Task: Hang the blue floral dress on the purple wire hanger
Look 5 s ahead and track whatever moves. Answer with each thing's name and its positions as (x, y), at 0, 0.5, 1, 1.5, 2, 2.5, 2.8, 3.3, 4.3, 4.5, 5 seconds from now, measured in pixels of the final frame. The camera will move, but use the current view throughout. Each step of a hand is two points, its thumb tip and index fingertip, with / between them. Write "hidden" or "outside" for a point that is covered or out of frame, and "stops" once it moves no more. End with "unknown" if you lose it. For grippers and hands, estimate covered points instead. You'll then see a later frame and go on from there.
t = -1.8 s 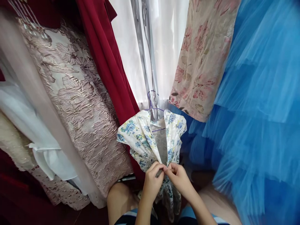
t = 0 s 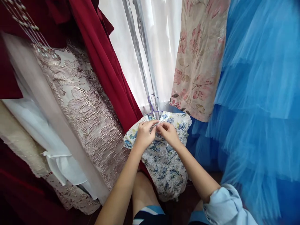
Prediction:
blue floral dress: (162, 156) (161, 152) (162, 157) (176, 185) (172, 181) (170, 165) (153, 166) (147, 156) (163, 156) (164, 156) (158, 155)
left hand: (156, 127)/(159, 123) (140, 116)/(140, 112) (126, 137)/(124, 135) (158, 153)/(160, 151) (166, 156)/(167, 151) (141, 162)/(145, 163) (120, 148)/(124, 146) (122, 130)/(125, 129) (142, 125)/(141, 118) (132, 127)/(133, 125) (129, 128)/(130, 125)
right hand: (158, 126)/(158, 130) (160, 136)/(164, 139) (163, 144)/(163, 145) (157, 163)/(155, 152) (169, 146)/(165, 149) (181, 125)/(177, 127) (163, 129)/(165, 135) (159, 134)/(167, 139) (186, 117)/(190, 123) (190, 116)/(186, 118) unknown

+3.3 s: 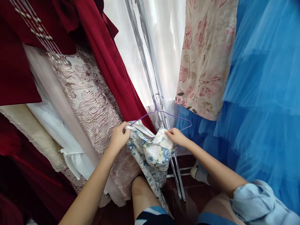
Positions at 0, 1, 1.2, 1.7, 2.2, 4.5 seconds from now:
blue floral dress: (152, 155) (169, 156) (169, 156) (164, 154) (169, 157) (169, 154)
left hand: (128, 129)/(131, 129) (147, 124)/(146, 118) (138, 127)/(139, 125) (135, 127)/(136, 124) (134, 130)/(135, 131) unknown
right hand: (165, 134)/(172, 138) (192, 116)/(196, 122) (196, 114)/(192, 117) unknown

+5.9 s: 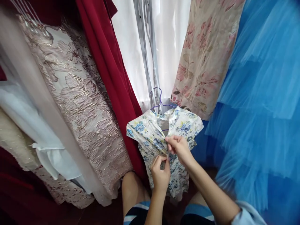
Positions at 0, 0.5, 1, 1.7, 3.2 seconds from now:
blue floral dress: (162, 145) (167, 149) (166, 148) (173, 155) (173, 163)
left hand: (167, 159)/(168, 163) (160, 146)/(158, 140) (161, 116)/(163, 118) (134, 140)/(136, 142) (156, 158)/(158, 159)
right hand: (166, 137)/(169, 146) (161, 120)/(162, 123) (163, 124)/(166, 127) (169, 150)/(171, 151) (180, 122)/(180, 125)

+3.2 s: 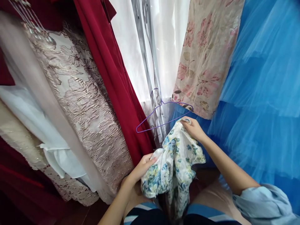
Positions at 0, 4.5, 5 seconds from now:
blue floral dress: (174, 162) (152, 155) (158, 155)
right hand: (181, 121)/(181, 125) (176, 180)/(171, 180) (175, 179)/(170, 180)

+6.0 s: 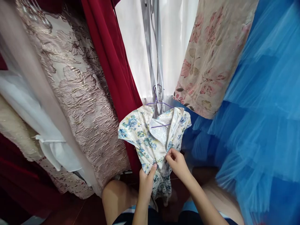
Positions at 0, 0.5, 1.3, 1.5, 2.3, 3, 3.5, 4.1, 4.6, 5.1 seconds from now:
blue floral dress: (155, 150) (156, 146) (160, 143) (161, 150) (154, 144) (168, 176) (187, 170) (175, 165) (151, 158) (149, 153)
left hand: (154, 163)/(150, 158) (167, 160)/(167, 161) (164, 157)/(165, 154) (154, 119)/(156, 112) (118, 106)/(121, 108) (163, 138)/(163, 142) (170, 166)/(170, 162) (157, 165)/(159, 160) (115, 137)/(118, 138) (123, 127)/(124, 129)
right hand: (167, 156)/(168, 160) (169, 154)/(169, 158) (164, 111)/(161, 112) (164, 111)/(162, 112) (163, 142)/(165, 145) (156, 155)/(153, 152) (187, 130)/(187, 131) (184, 131)/(183, 134) (167, 124)/(166, 127) (170, 127)/(172, 130)

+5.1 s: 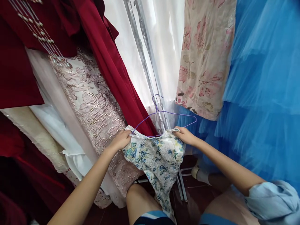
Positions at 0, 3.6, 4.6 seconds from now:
blue floral dress: (157, 159) (169, 151) (172, 147)
right hand: (174, 132)/(177, 135) (176, 166)/(171, 165) (179, 160)/(181, 158)

